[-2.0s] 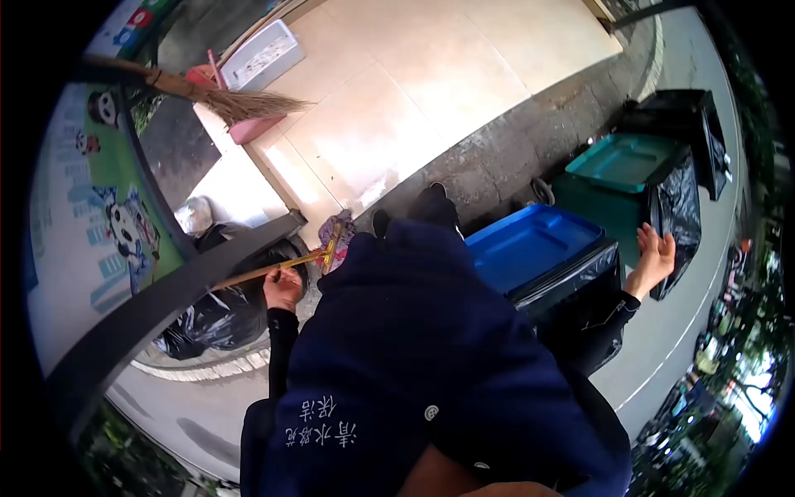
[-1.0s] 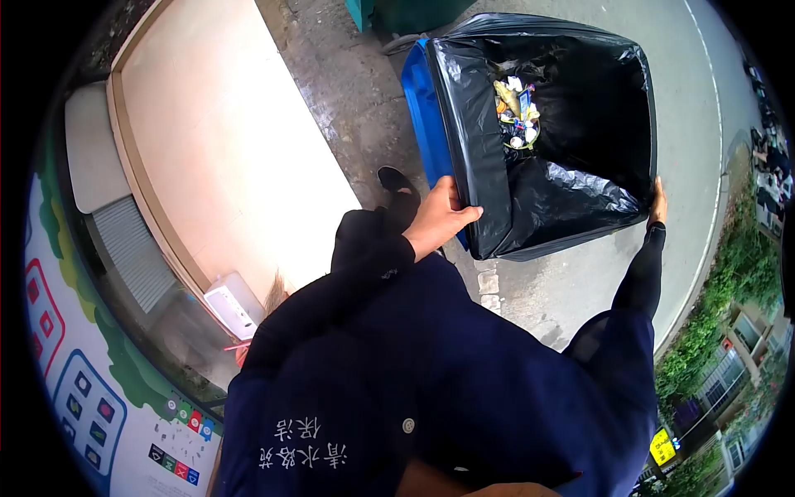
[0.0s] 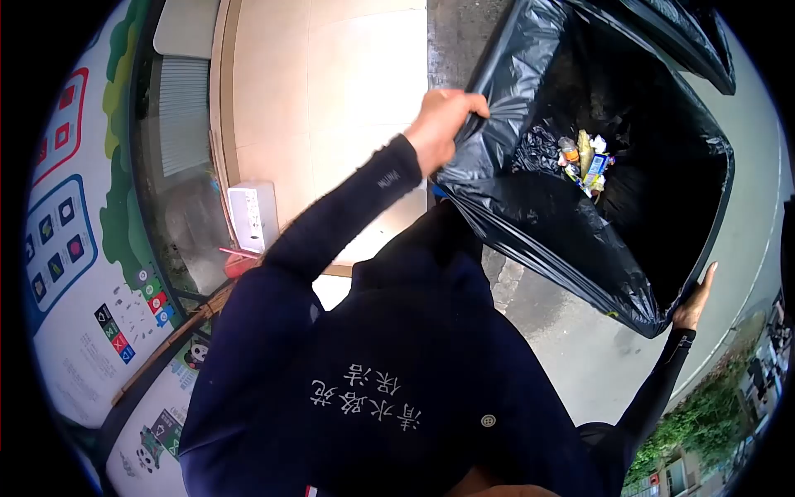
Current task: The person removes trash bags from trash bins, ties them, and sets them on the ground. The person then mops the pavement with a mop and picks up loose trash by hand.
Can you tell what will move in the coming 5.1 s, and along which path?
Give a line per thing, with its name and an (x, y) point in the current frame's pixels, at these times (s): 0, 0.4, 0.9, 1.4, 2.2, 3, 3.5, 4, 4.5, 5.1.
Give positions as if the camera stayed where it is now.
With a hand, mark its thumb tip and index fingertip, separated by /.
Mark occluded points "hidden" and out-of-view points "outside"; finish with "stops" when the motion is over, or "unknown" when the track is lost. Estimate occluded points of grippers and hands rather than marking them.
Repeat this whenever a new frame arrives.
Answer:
blue wheelie bin with black liner: (584, 168) (446, 165) (324, 161) (338, 166) (365, 157) stops
green wheelie bin with black liner: (689, 37) (689, 37) (689, 37) (689, 37) (689, 37) outside outside (639, 10) outside (616, 7)
left hand: (484, 109)/(484, 107) (208, 160)/(216, 159) (178, 217)/(183, 207) (183, 225)/(184, 217) (704, 99)/(706, 71) outside outside outside unknown
right hand: (712, 264)/(689, 258) (703, 193)/(655, 192) (450, 201)/(450, 203) (478, 248)/(478, 244) (735, 175)/(730, 171) unknown

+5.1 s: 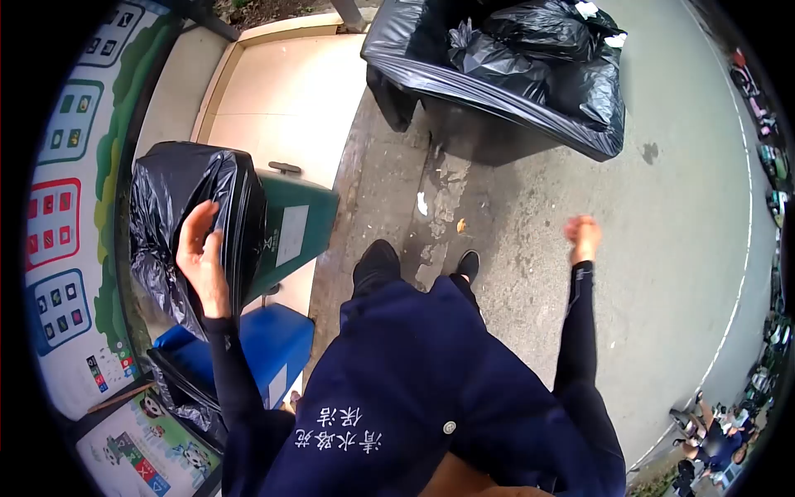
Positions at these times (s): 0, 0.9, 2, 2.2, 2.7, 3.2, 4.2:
black wheelie bin with black liner: (497, 77) (490, 66) (493, 63) (487, 72) (464, 97) stops
small black plastic bag: hidden (695, 393) (695, 393) (695, 393) (697, 393) (714, 303) outside
left hand: (216, 230)/(208, 205) (398, 2)/(398, 7) (366, 8)/(368, 8) (360, 14)/(361, 18) (338, 1)/outside (640, 106)/(635, 67) (446, 181)/(441, 147)
right hand: (573, 212)/(570, 214) (615, 84)/(607, 93) (598, 66)/(591, 68) (598, 72)/(578, 80) (708, 365)/(697, 393) (744, 307)/(743, 311) outside

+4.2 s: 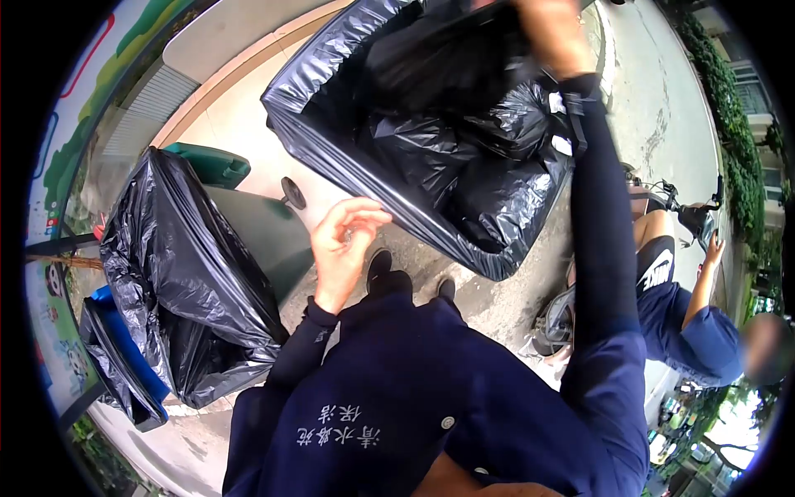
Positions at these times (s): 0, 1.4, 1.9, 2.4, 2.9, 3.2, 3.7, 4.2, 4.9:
small black plastic bag: (447, 56) hidden (668, 86) (640, 190) (625, 231) (625, 224) (623, 218) (613, 206) (604, 250)
black trash bag with white scrap at knot: (515, 114) (515, 114) (515, 114) (515, 114) (498, 100) (493, 119) (479, 115) (496, 123) (501, 111)
crumpled black trash bag: (416, 149) (416, 149) (407, 144) (431, 154) stops

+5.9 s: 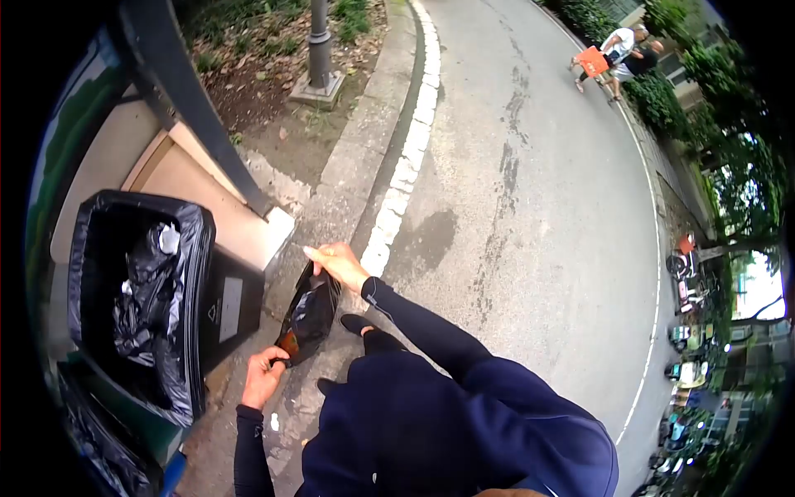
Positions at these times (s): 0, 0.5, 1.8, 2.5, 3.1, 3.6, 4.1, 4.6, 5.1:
small black plastic bag: (309, 314) (321, 299) (243, 384) (255, 448) (277, 469) (255, 493) outside outside (258, 447)
black trash bag with white scrap at knot: (153, 258) (153, 258) (153, 258) (153, 268) (158, 256) (102, 332) (154, 493) (241, 478) (235, 406)
left hand: (281, 365)/(285, 359) (294, 315)/(293, 310) (246, 406)/(256, 404) (272, 474)/(274, 473) (286, 495)/(288, 493) outside outside outside (229, 474)/(230, 467)
right hand: (308, 251)/(319, 270) (294, 314)/(301, 318) (268, 421)/(264, 413) (155, 310)/(136, 294) (140, 286)/(130, 271) unknown

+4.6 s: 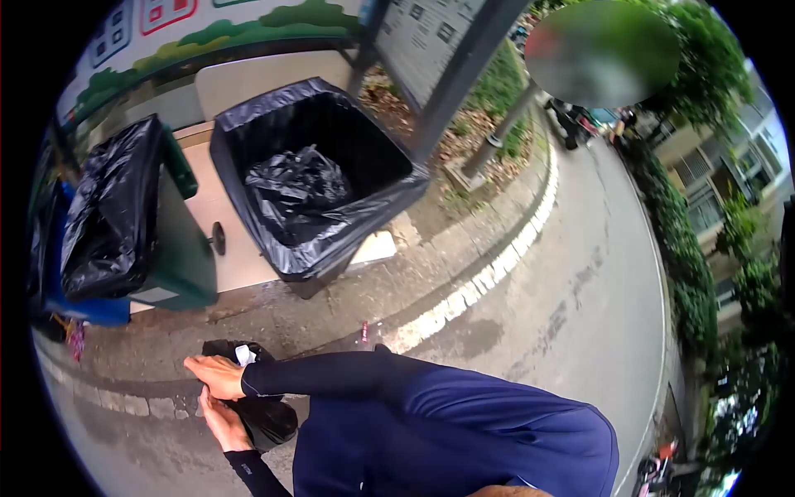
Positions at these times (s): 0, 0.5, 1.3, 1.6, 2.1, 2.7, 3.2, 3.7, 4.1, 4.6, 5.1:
small black plastic bag: (267, 422) (312, 348) (263, 354) (279, 350) (287, 350) (240, 405) (215, 459) (255, 402) (257, 420) (294, 423) (294, 376)
black trash bag with white scrap at knot: (236, 367) (298, 310) (234, 320) (247, 319) (253, 325) (203, 363) (227, 402) (260, 397) (284, 392) (268, 396) (253, 381)
crumpled black trash bag: (298, 184) (298, 184) (287, 188) (288, 187) (266, 145) (157, 205) (152, 356) (210, 338) (200, 326) (239, 345) (250, 341)
left hand: (201, 391)/(210, 379) (248, 348)/(257, 344) (207, 364)/(216, 375) (214, 371)/(225, 380) (232, 365)/(239, 371) (175, 387)/(183, 394) (165, 386)/(160, 386) (202, 397)/(211, 398) (226, 377)/(234, 374) (259, 376)/(259, 374) (278, 403)/(279, 409)
right hand: (211, 389)/(195, 368) (273, 374)/(259, 361) (316, 162)/(308, 155) (318, 151)/(310, 148) (273, 70)/(271, 66) (121, 38)/(119, 31) (106, 348)/(101, 352) (134, 271)/(132, 263) (227, 360)/(225, 358) (287, 385)/(283, 386) (303, 125)/(298, 120)

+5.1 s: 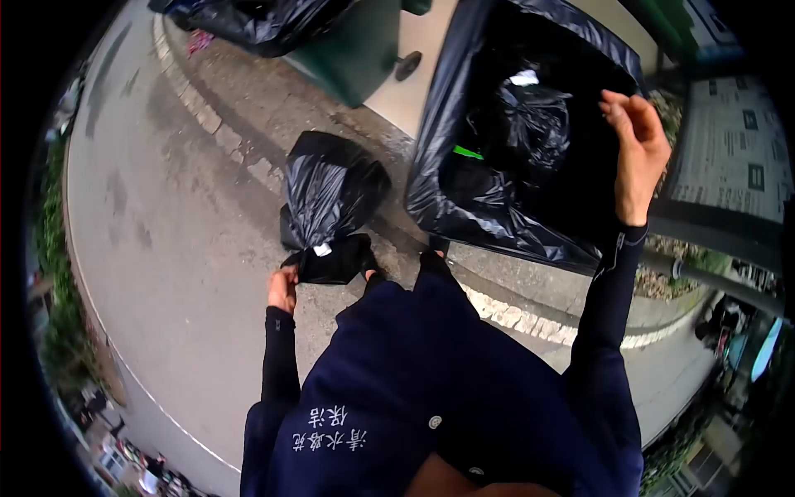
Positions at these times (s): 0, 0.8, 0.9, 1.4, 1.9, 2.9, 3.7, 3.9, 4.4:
small black plastic bag: (330, 262) (317, 368) (319, 368) (321, 312) (302, 311) (272, 347) (225, 341) (216, 340) (159, 291)
black trash bag with white scrap at knot: (296, 227) (281, 331) (280, 329) (277, 294) (257, 291) (213, 324) (194, 317) (174, 326) (136, 301)
crumpled black trash bag: (333, 186) (322, 297) (320, 296) (304, 248) (286, 238) (242, 259) (206, 274) (179, 276) (143, 262)
black drawstring trash bag: (532, 127) (550, 115) (558, 117) (569, 140) (669, 58) (283, 216) (245, 232) (212, 241) (170, 231)
left hand: (294, 267)/(289, 274) (269, 365)/(270, 365) (273, 366)/(274, 365) (272, 318)/(273, 321) (245, 306)/(248, 310) (223, 309)/(228, 295) (201, 308)/(205, 303) (176, 312)/(177, 312) (137, 291)/(136, 295)
right hand: (603, 110)/(604, 94) (584, 106)/(583, 102) (617, 124)/(619, 120) (702, 144)/(702, 135) unknown

